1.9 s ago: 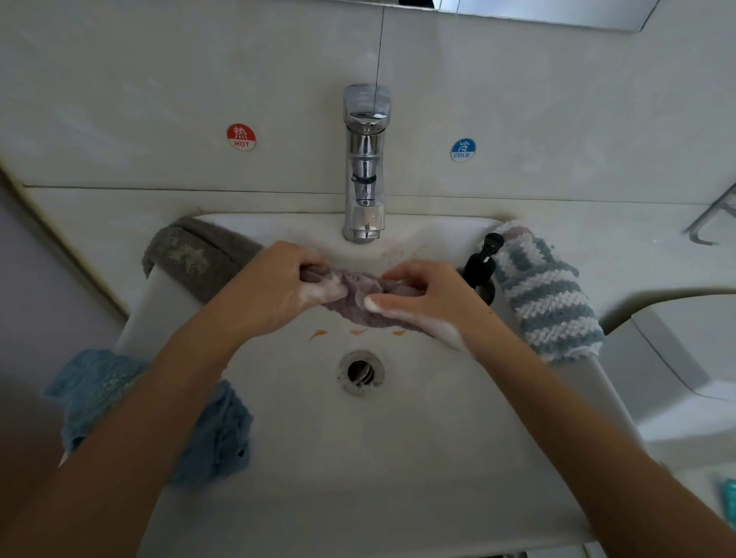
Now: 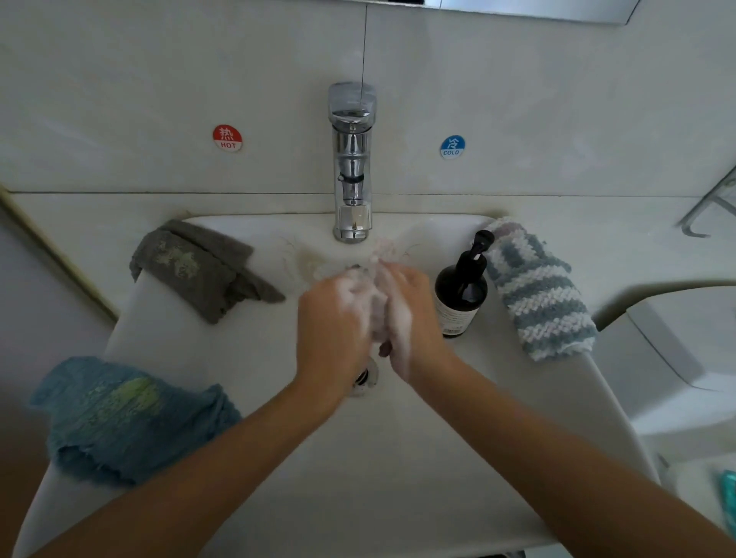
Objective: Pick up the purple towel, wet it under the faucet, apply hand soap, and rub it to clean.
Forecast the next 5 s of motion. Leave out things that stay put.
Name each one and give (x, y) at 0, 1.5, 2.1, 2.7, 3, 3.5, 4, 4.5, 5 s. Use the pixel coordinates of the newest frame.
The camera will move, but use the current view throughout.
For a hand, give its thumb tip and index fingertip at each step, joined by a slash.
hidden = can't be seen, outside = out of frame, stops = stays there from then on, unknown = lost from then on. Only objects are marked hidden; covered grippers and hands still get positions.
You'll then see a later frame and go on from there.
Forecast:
small purple towel: (377, 306) (381, 308) (386, 310) (378, 294) (355, 289) (365, 296) (396, 298) (367, 305) (392, 299)
left hand: (382, 299)/(396, 307) (372, 279)/(383, 295) (376, 272)/(386, 297) (378, 259)/(377, 283) (353, 257)/(339, 277) (350, 271)/(353, 293) (391, 273)/(389, 298) (356, 274)/(355, 288) (381, 286)/(378, 301)
right hand: (373, 264)/(362, 286) (377, 263)/(373, 295) (382, 275)/(383, 302) (389, 241)/(381, 272) (361, 267)/(393, 278) (365, 284)/(399, 291) (396, 254)/(401, 282) (370, 272)/(362, 307) (383, 261)/(368, 269)

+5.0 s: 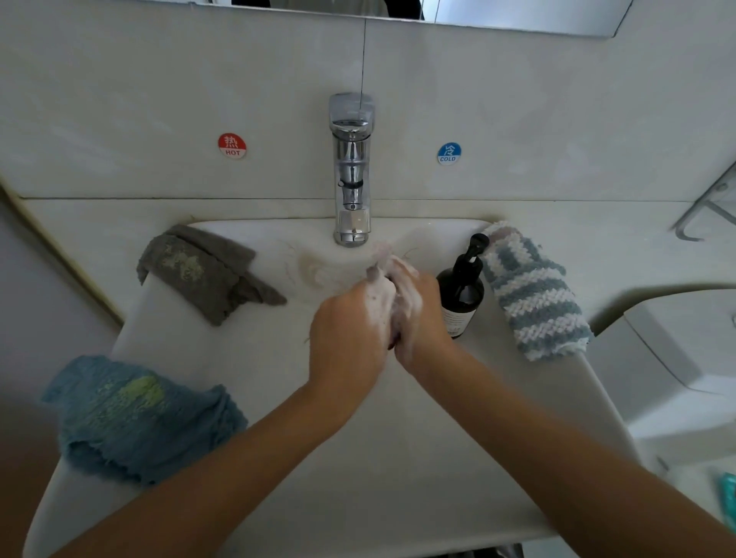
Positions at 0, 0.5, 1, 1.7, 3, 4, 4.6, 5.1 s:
small purple towel: (391, 301) (383, 307) (363, 291) (364, 308) (365, 308) (353, 308) (371, 294) (360, 323)
left hand: (380, 288)/(377, 303) (378, 278)/(375, 300) (379, 286)/(383, 285) (375, 293)/(364, 297) (365, 292)/(369, 314) (334, 254)/(352, 297) (349, 267)/(366, 288) (340, 265)/(364, 283)
right hand: (382, 264)/(368, 272) (387, 276)/(371, 301) (388, 248)/(372, 281) (352, 109)/(344, 109) (337, 112)/(357, 87) (357, 262)/(353, 297) (386, 262)/(371, 268) (349, 266)/(341, 294)

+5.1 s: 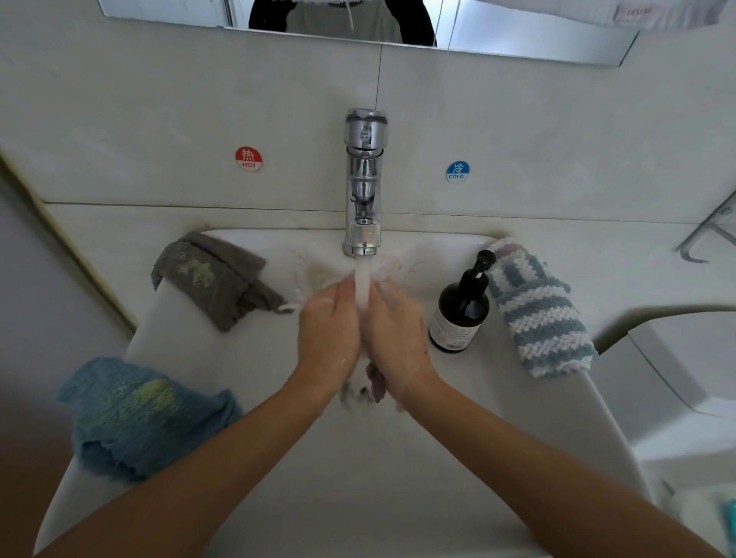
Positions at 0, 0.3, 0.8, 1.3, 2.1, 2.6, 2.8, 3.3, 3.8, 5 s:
small purple towel: (367, 334) (376, 309) (374, 310) (365, 337) (362, 322) (379, 302) (370, 304) (336, 285) (364, 297) (372, 294)
left hand: (349, 277)/(372, 295) (361, 270)/(365, 298) (365, 269)/(363, 259) (348, 277)/(369, 310) (354, 296)/(360, 268) (370, 265)/(371, 281) (347, 272)/(352, 270) (308, 268)/(316, 248) (344, 280)/(349, 263) (351, 289)/(364, 256)
right hand: (358, 278)/(350, 305) (377, 262)/(368, 282) (384, 267)/(376, 271) (358, 279)/(353, 315) (360, 269)/(350, 268) (367, 309)/(367, 273) (367, 312)/(362, 265) (332, 300)/(352, 284) (338, 293)/(350, 293) (369, 308)/(370, 280)

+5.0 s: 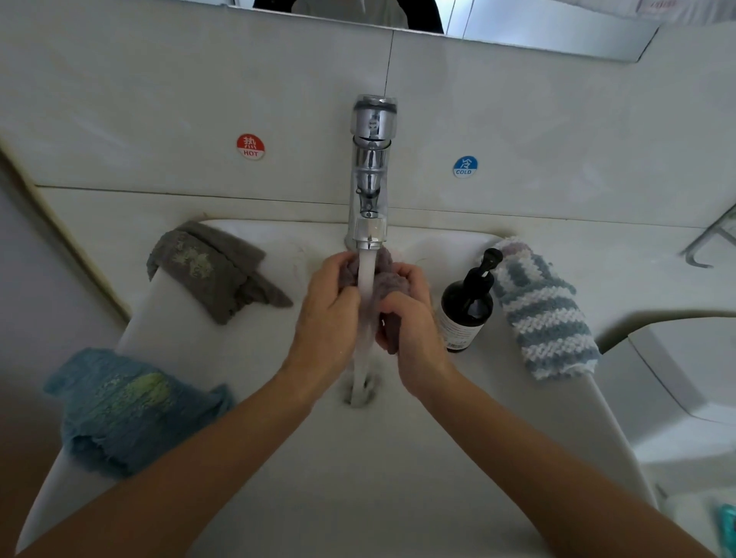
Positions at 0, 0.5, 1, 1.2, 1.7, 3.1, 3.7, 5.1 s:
small purple towel: (375, 290) (367, 319) (375, 295) (372, 293) (364, 303) (371, 299) (378, 306) (374, 326)
left hand: (353, 284)/(367, 251) (359, 262)/(369, 299) (368, 270)/(364, 267) (365, 272)/(348, 258) (342, 266)/(359, 282) (361, 262)/(378, 289) (362, 271)/(365, 285) (364, 271)/(379, 288)
right hand: (371, 304)/(373, 276) (355, 268)/(338, 296) (388, 268)/(380, 266) (389, 265)/(369, 276) (349, 267)/(337, 296) (360, 268)/(345, 296) (379, 266)/(370, 274) (379, 263)/(365, 294)

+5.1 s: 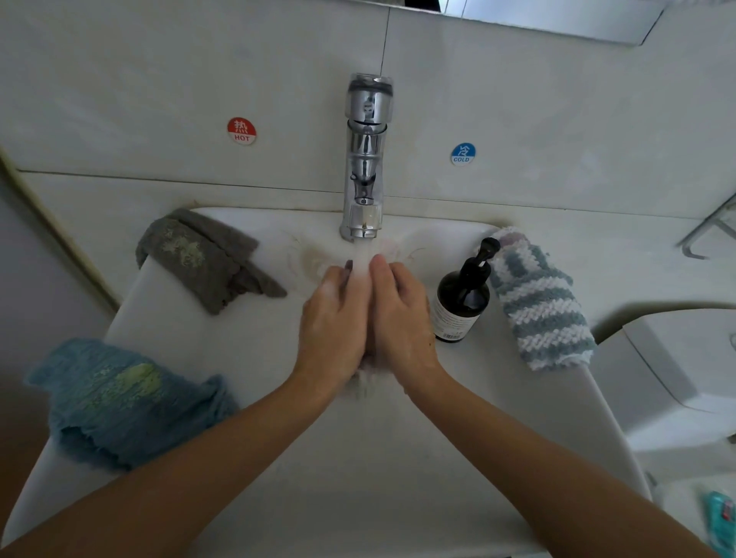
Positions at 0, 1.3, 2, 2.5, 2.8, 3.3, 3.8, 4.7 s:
small purple towel: (369, 316) (334, 279) (361, 316) (366, 314) (359, 293) (356, 289) (362, 313) (355, 297)
left hand: (359, 260)/(374, 278) (330, 252)/(326, 251) (359, 270)/(367, 292) (352, 265)/(365, 284) (326, 264)/(355, 267) (373, 274)/(356, 260) (348, 264)/(349, 261) (321, 253)/(328, 250)
right hand: (374, 252)/(360, 283) (341, 270)/(344, 247) (366, 256)/(340, 287) (361, 263)/(362, 275) (358, 262)/(355, 273) (362, 265)/(344, 286) (364, 265)/(354, 278) (377, 262)/(371, 288)

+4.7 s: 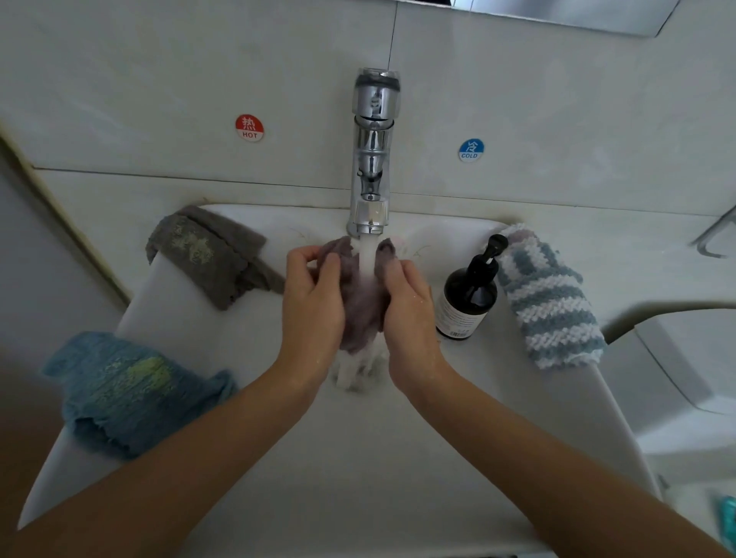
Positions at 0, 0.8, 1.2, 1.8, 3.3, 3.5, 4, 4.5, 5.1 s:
small purple towel: (361, 293) (368, 322) (367, 317) (377, 303) (367, 318) (367, 312) (364, 291) (367, 290) (367, 302)
left hand: (328, 249)/(334, 246) (354, 267)/(367, 288) (349, 245)/(348, 231) (370, 256)/(388, 269) (342, 260)/(359, 292) (350, 255)/(360, 273) (353, 244)/(361, 258) (351, 244)/(358, 243) (356, 279)/(372, 249)
right hand: (384, 259)/(377, 285) (365, 265)/(349, 289) (361, 262)/(338, 271) (388, 250)/(366, 272) (367, 268)/(359, 300) (373, 262)/(367, 280) (365, 251)/(356, 251) (367, 264)/(363, 246) (362, 266)/(349, 242)

